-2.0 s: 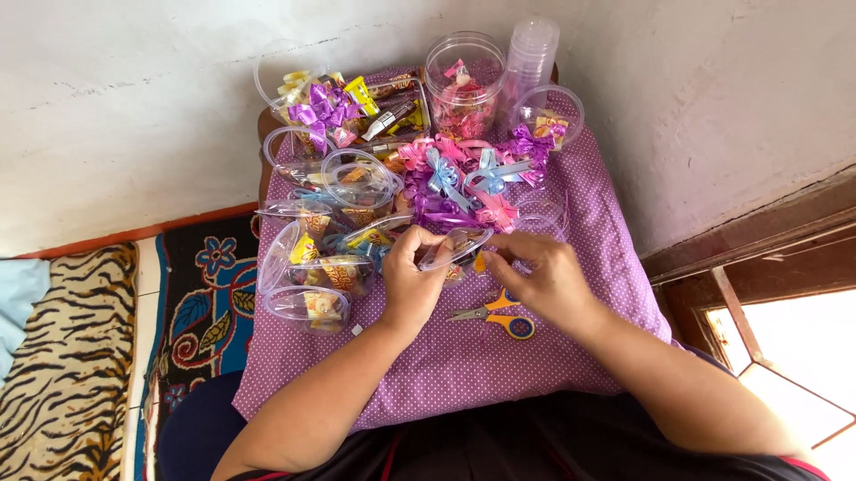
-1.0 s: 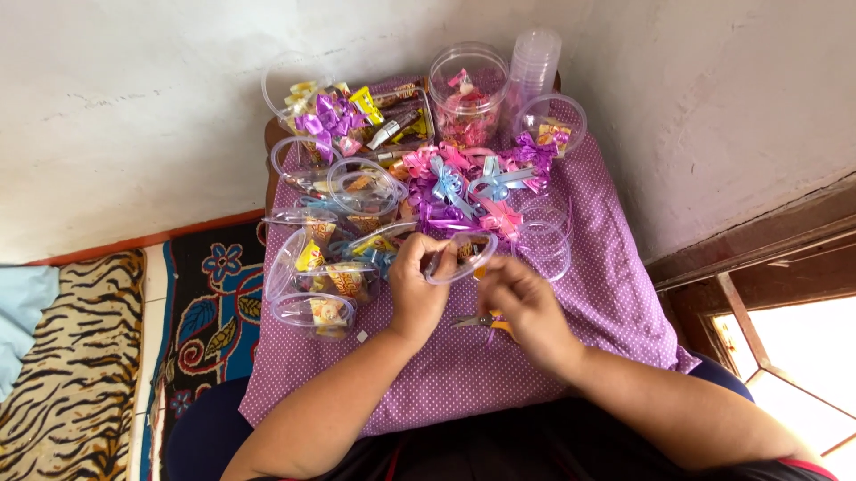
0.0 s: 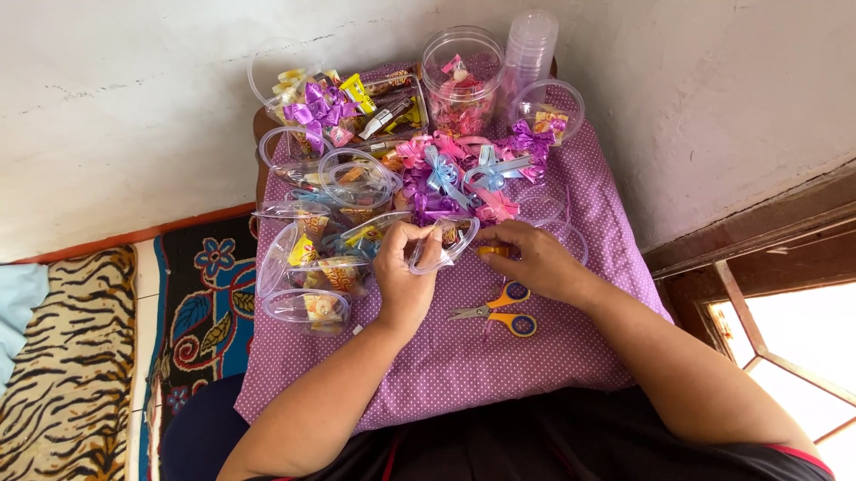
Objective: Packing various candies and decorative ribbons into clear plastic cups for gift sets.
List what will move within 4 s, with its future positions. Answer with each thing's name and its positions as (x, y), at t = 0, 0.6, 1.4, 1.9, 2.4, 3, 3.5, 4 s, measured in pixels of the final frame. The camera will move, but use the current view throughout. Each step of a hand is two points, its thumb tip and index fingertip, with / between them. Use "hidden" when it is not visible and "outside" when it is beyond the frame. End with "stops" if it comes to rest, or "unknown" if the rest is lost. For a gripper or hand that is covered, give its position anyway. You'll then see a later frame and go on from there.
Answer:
clear plastic cup with candies, rim pinched: (444, 246) (442, 244) (454, 246) (463, 253) (483, 276) (487, 284) stops
small yellow-orange tape roll: (492, 251) (513, 243) (532, 233) (536, 222) (527, 229) (534, 241) (527, 250) (519, 252)
left hand: (438, 233)/(430, 239) (437, 232)/(429, 237) (447, 241)/(441, 242) (466, 247)/(464, 238) (474, 261)/(477, 257) (474, 262)/(478, 261) stops
right hand: (483, 260)/(475, 239) (491, 251)/(487, 243) (525, 215)/(511, 212) (520, 216)/(516, 211) (520, 222)/(509, 220) (512, 250)/(502, 247) (501, 261)/(496, 253) (489, 261)/(492, 249)

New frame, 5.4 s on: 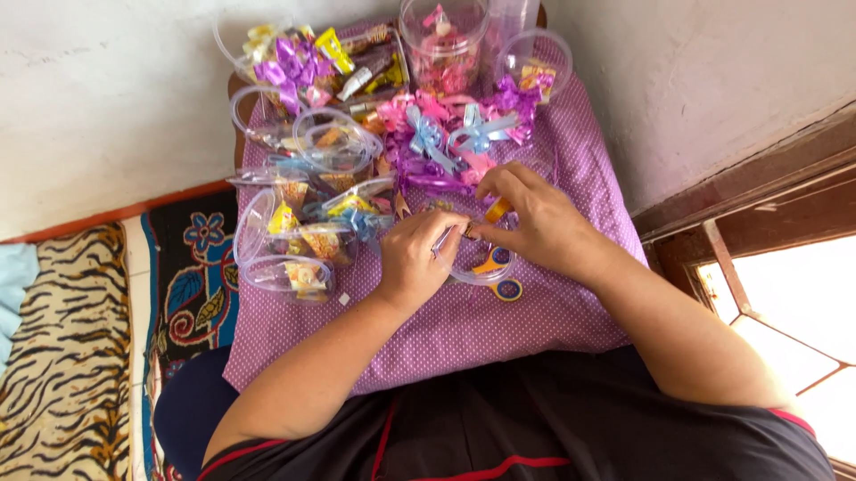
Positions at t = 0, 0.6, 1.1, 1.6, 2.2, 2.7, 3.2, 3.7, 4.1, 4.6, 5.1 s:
small yellow-orange tape roll: (498, 210) (499, 220) (502, 226) (502, 231) hidden hidden (503, 211) (497, 208) (492, 211) stops
left hand: (461, 221)/(465, 225) (465, 227)/(469, 230) (472, 232)/(476, 234) (470, 231)/(476, 237) (466, 230)/(471, 234) (468, 237)/(474, 234) (457, 225)/(463, 225) (465, 236)/(477, 219) (468, 232)/(479, 221) (470, 231)/(486, 224) (461, 231)/(476, 225)
right hand: (476, 235)/(479, 198) (480, 243)/(486, 222) (483, 246)/(502, 237) (482, 242)/(496, 235) (480, 233)/(494, 239) (485, 237)/(495, 237) (491, 225)/(479, 220) (496, 210)/(477, 198) (487, 211)/(471, 203) (487, 198)/(469, 194) (493, 197)/(471, 194)

